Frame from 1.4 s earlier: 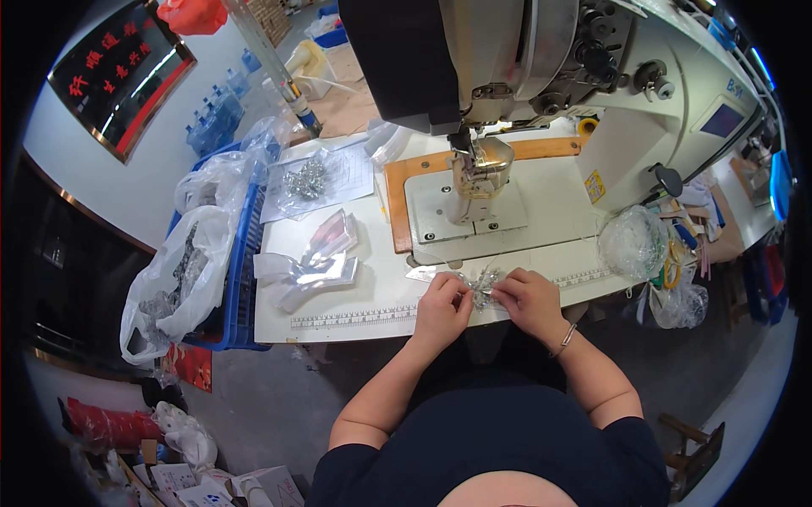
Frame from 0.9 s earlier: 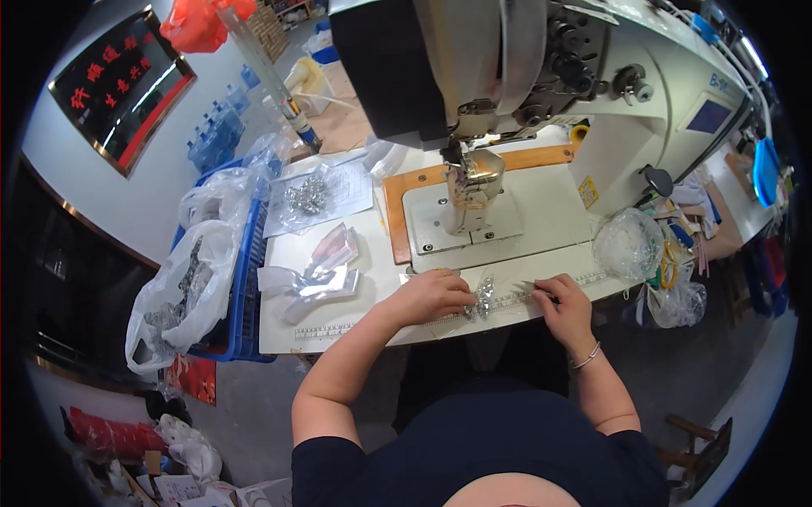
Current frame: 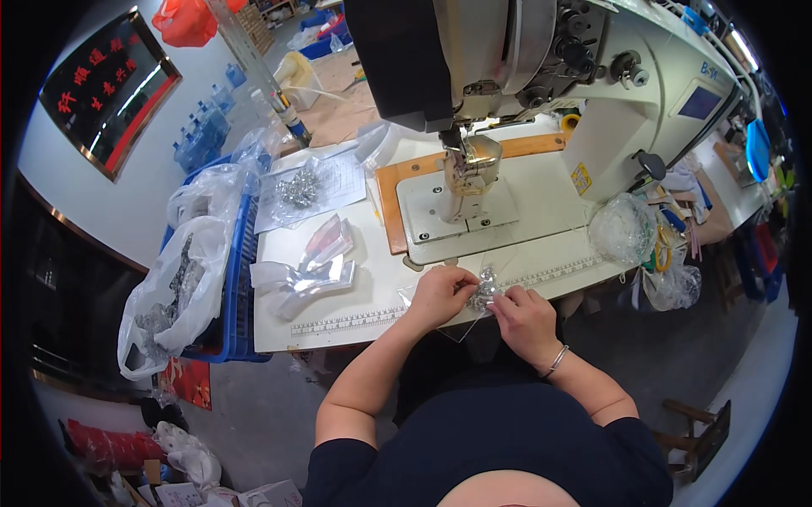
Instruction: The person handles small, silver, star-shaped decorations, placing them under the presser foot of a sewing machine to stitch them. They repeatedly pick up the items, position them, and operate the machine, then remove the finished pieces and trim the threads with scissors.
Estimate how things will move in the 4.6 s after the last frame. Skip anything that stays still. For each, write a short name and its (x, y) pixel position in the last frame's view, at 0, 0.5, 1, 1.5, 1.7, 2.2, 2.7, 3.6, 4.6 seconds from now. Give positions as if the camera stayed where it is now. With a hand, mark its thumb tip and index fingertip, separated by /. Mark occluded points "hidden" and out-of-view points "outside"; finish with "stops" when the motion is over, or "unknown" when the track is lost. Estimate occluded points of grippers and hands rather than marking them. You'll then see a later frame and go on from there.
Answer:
silver rhinestone decoration on clear plastic strip: (485, 290) (487, 285) (486, 286) (484, 285) (485, 287) (484, 286) (485, 289) (465, 300) (473, 305)
green and blue thread snips: hidden hidden hidden hidden (491, 298) (489, 296) (520, 282) (568, 258) (568, 258)
left hand: (473, 288)/(475, 281) (475, 288)/(476, 281) (475, 286)/(475, 280) (475, 286)/(474, 280) (475, 285)/(474, 279) (475, 286)/(473, 279) (474, 287)/(472, 281) (446, 340)/(450, 331) (448, 347)/(456, 317)
right hand: (495, 308)/(501, 305) (490, 308)/(497, 306) (492, 305)/(499, 304) (492, 304)/(499, 303) (496, 305)/(504, 304) (494, 305)/(501, 303) (502, 305)/(507, 301) (482, 315)/(489, 290) (490, 313)/(486, 293)

